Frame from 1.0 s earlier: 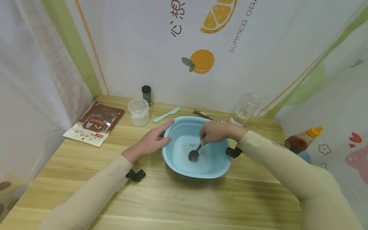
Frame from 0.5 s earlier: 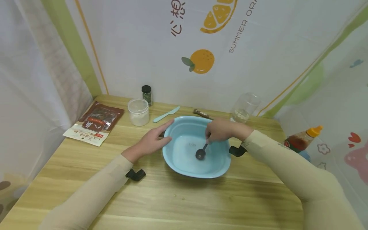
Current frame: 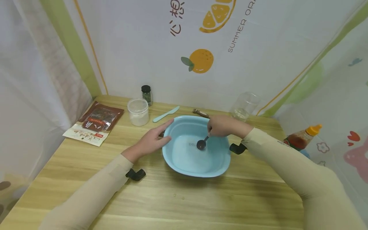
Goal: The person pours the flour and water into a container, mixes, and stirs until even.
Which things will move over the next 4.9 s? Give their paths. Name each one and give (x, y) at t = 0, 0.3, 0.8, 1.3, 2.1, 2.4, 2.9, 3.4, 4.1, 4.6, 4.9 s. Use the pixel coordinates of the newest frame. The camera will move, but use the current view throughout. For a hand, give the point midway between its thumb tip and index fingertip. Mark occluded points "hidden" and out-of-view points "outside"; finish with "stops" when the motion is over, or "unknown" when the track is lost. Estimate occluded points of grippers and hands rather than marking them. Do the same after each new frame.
small dark spoon: (205, 141) (192, 149) (201, 155) (204, 139) (197, 135) (207, 151) (193, 136) (192, 154) (191, 148) (206, 151) (186, 148)
right hand: (210, 137) (199, 142) (205, 147) (212, 135) (205, 133) (212, 143) (199, 134) (198, 146) (198, 143) (211, 144) (193, 143)

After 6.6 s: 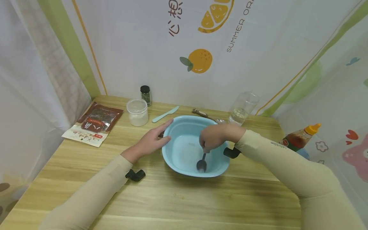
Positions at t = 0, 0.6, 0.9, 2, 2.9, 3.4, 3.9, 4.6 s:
small dark spoon: (203, 160) (192, 134) (195, 148) (195, 141) (207, 146) (203, 142) (199, 138) (202, 141)
right hand: (207, 151) (200, 132) (201, 141) (202, 140) (213, 140) (211, 137) (208, 135) (212, 137)

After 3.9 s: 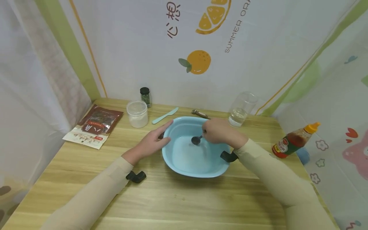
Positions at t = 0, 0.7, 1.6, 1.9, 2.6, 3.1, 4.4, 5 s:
small dark spoon: (199, 139) (202, 142) (194, 147) (201, 137) (201, 138) (193, 143) (189, 148) (204, 150)
right hand: (207, 136) (211, 137) (202, 143) (211, 134) (210, 133) (200, 142) (196, 146) (211, 146)

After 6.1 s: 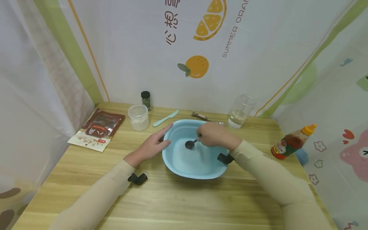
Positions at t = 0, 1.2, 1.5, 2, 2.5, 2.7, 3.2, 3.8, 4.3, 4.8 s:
small dark spoon: (194, 142) (196, 159) (187, 149) (199, 138) (189, 153) (198, 159) (210, 141) (199, 160) (200, 139) (184, 149)
right hand: (201, 142) (201, 155) (192, 147) (207, 136) (194, 152) (203, 155) (218, 140) (203, 155) (207, 135) (190, 148)

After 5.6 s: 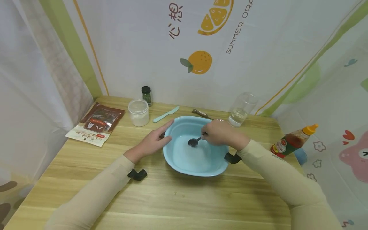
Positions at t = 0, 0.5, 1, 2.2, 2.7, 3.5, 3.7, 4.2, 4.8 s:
small dark spoon: (198, 139) (201, 136) (204, 136) (214, 156) (213, 142) (191, 158) (188, 149) (191, 140) (203, 143)
right hand: (204, 139) (207, 136) (211, 137) (220, 153) (220, 141) (199, 155) (195, 149) (198, 141) (210, 142)

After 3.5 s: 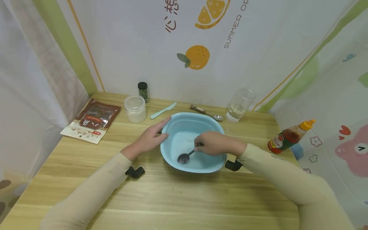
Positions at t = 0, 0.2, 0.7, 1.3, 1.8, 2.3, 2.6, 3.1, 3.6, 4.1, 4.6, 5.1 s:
small dark spoon: (189, 155) (185, 146) (189, 136) (201, 139) (208, 129) (213, 129) (222, 126) (238, 128) (239, 132) (235, 135) stops
right hand: (197, 152) (193, 146) (195, 137) (208, 139) (217, 131) (222, 132) (232, 132) (246, 134) (246, 136) (242, 142) (240, 144) (239, 145)

